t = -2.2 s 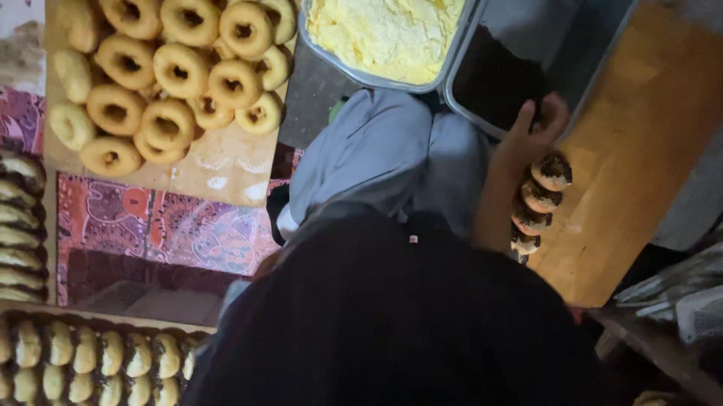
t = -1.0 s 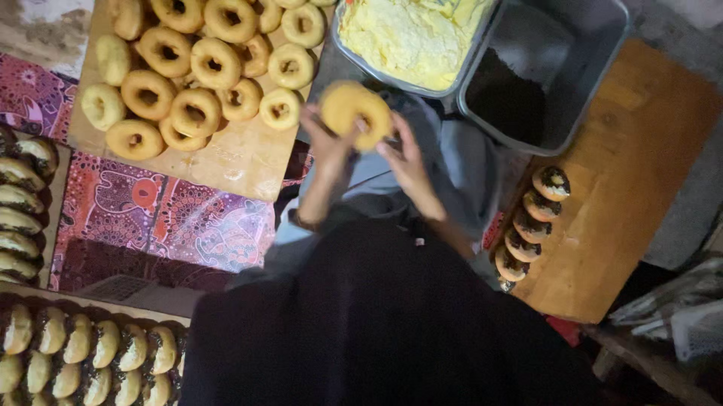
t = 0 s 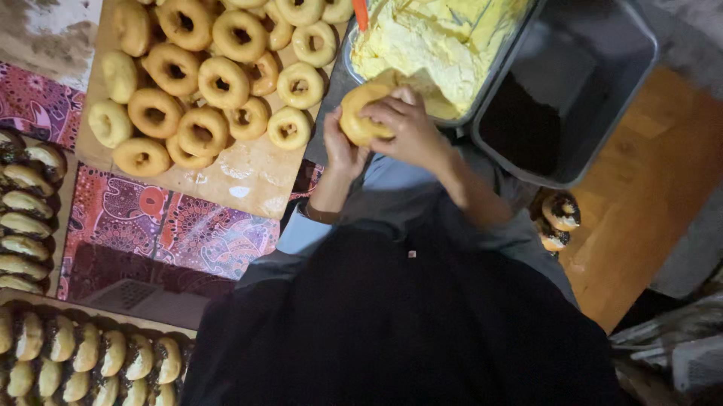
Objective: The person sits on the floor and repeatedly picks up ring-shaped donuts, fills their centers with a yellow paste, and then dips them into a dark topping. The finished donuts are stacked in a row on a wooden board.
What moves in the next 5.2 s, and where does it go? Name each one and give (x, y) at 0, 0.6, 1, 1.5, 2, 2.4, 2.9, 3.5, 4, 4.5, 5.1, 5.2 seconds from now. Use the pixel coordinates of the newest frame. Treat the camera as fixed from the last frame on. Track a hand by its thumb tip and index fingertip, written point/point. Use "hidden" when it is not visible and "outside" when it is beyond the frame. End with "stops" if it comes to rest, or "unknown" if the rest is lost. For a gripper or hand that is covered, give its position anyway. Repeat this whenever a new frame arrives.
golden ring donut: (371, 109) (424, 62) (409, 67) (418, 111) (415, 129) (457, 121) (505, 115) (574, 182) stops
golden ring donut: (355, 126) (364, 120) (364, 122) (361, 118) (387, 121) (396, 125) (407, 138) (408, 132) (443, 170) (490, 106) (603, 165) (609, 166)
left hand: (337, 110)/(361, 99) (342, 113)/(364, 105) (336, 109)/(363, 101) (337, 106)/(368, 100) (376, 119)/(397, 107) (378, 112)/(404, 105) (391, 118)/(417, 116) (401, 117)/(427, 114) (455, 141)/(464, 141) (419, 118)/(435, 119) (424, 116)/(442, 116) (423, 116)/(443, 116)
right hand: (383, 133)/(380, 108) (402, 81)/(409, 55) (394, 90)/(399, 69) (403, 142)/(413, 111) (406, 152)/(426, 127) (459, 144)/(469, 110) (518, 128)/(521, 109) (608, 197)/(615, 194) (527, 168)/(518, 150) (495, 114)/(501, 94) (631, 182)/(633, 166) (642, 183)/(650, 174)

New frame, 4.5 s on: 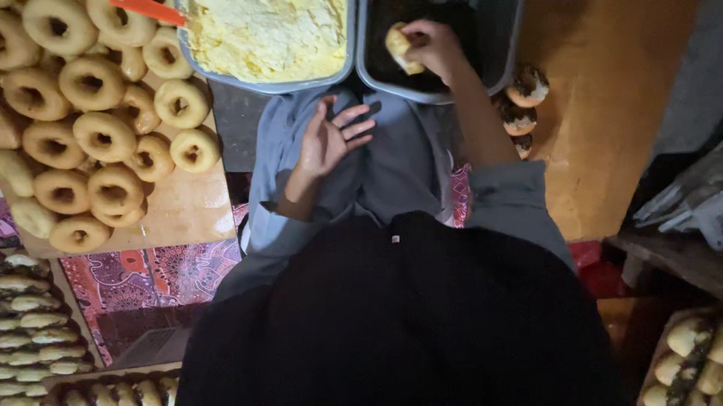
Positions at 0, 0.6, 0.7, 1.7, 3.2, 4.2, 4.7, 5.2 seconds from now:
golden ring donut: (403, 47) (544, 60) (554, 56) (509, 57) stops
pale yellow ring donut: (181, 104) (181, 104) (181, 104) (181, 104) (211, 94) (230, 138) (220, 110) (219, 100)
pale yellow ring donut: (194, 150) (194, 150) (194, 150) (194, 150) (217, 106) (254, 160) (240, 124) (238, 120)
left hand: (318, 105)/(336, 97) (322, 101)/(341, 92) (320, 102)/(341, 93) (320, 100)/(344, 91) (218, 96)/(195, 109) (215, 149)/(228, 136) (202, 118)/(220, 101) (202, 114)/(221, 94)
right hand: (404, 58)/(402, 34) (567, 73)/(564, 53) (581, 67)/(588, 52) (508, 100)/(558, 72) (328, 125)/(327, 105) (259, 168)/(241, 148) (253, 113)/(232, 98) (252, 113)/(227, 97)

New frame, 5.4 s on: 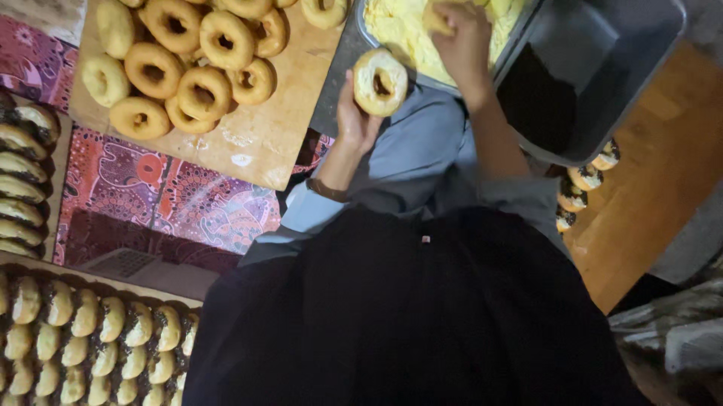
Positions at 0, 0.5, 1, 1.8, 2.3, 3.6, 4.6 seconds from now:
pale yellow ring donut: (443, 16) (380, 91) (412, 91) (424, 105) (468, 91) (608, 131) (601, 134)
pale yellow ring donut: (380, 82) (368, 77) (434, 101) (403, 111) (413, 105) (433, 121) (514, 95)
left hand: (346, 77)/(373, 67) (347, 77)/(377, 70) (400, 100)/(406, 85) (382, 90)/(412, 83) (378, 90)/(406, 85) (392, 99)/(424, 107) (434, 103)/(453, 109)
right hand: (422, 40)/(425, 13) (398, 113)/(390, 85) (433, 111)/(430, 91) (423, 119)/(440, 95) (480, 111)/(484, 75) (637, 136)/(643, 131) (505, 93)/(512, 75)

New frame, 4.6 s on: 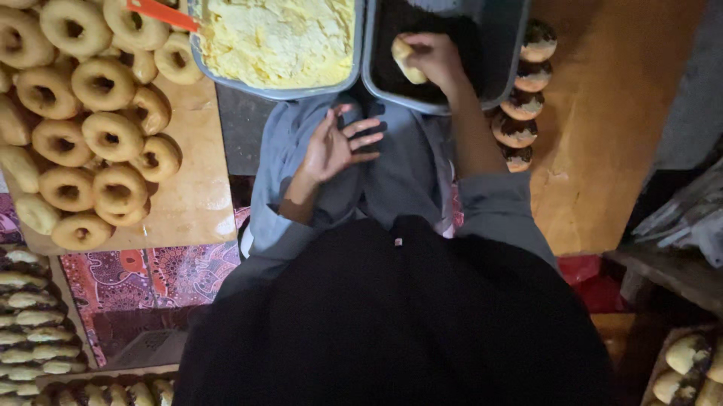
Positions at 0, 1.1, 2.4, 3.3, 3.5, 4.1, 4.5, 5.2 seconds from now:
pale yellow ring donut: (409, 60) (539, 33) hidden (540, 11) stops
golden brown ring donut: (119, 189) (119, 189) (119, 189) (119, 189) (106, 180) (248, 138) (253, 113) (241, 60)
yellow ring donut: (112, 136) (112, 136) (112, 136) (112, 136) (146, 142) (263, 159) (237, 137) (247, 110)
left hand: (325, 109)/(348, 105) (324, 102)/(358, 100) (324, 102)/(360, 98) (110, 132)/(82, 147) (124, 119)/(90, 124) (251, 157)/(215, 138) (259, 140)/(233, 139) (218, 113)/(246, 91)
right hand: (404, 60)/(404, 38) (582, 32)/(595, 19) (544, 37)/(578, 10) (460, 91)/(488, 73) (435, 86)/(458, 63) (301, 135)/(302, 110) (289, 138)/(281, 132) (272, 95)/(252, 73)

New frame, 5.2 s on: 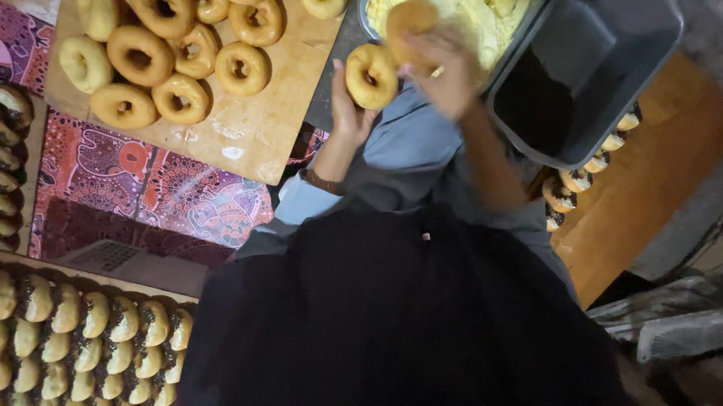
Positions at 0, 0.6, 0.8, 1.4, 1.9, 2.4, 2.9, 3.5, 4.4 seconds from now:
golden brown ring donut: (412, 32) (421, 32) (431, 37) (394, 88) (491, 76) (525, 90) (670, 134) hidden hidden
yellow ring donut: (371, 77) (373, 79) (374, 78) (371, 76) (403, 96) (431, 114) (437, 109) (448, 113) (513, 91)
left hand: (337, 65)/(370, 58) (337, 64)/(372, 55) (336, 66)/(372, 55) (347, 66)/(381, 61) (378, 74)/(411, 77) (405, 92)/(437, 101) (412, 82)/(447, 89) (420, 86)/(455, 91) (440, 93)/(458, 103)
right hand: (405, 76)/(405, 47) (407, 55)/(414, 32) (405, 63)/(412, 39) (401, 115)/(401, 94) (492, 99)/(501, 68) (528, 100)/(528, 86) (679, 156)/(687, 144) (684, 121)/(686, 113) (508, 93)/(513, 77)

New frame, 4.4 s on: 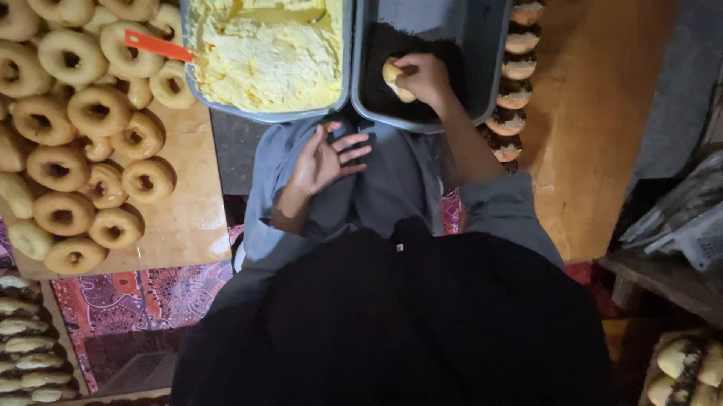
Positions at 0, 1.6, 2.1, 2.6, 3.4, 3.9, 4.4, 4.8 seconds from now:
golden ring donut: (115, 228) (115, 228) (115, 228) (115, 228) (115, 228) (115, 228) (115, 225) (110, 242)
golden ring donut: (73, 256) (73, 256) (73, 256) (73, 256) (73, 256) (73, 256) (73, 256) (84, 238)
left hand: (316, 126)/(338, 124) (321, 115)/(355, 113) (320, 116)/(354, 114) (323, 117)/(354, 117) (262, 132)/(280, 132) (113, 230)/(115, 229) (111, 238)/(102, 259) (88, 255)/(50, 274)

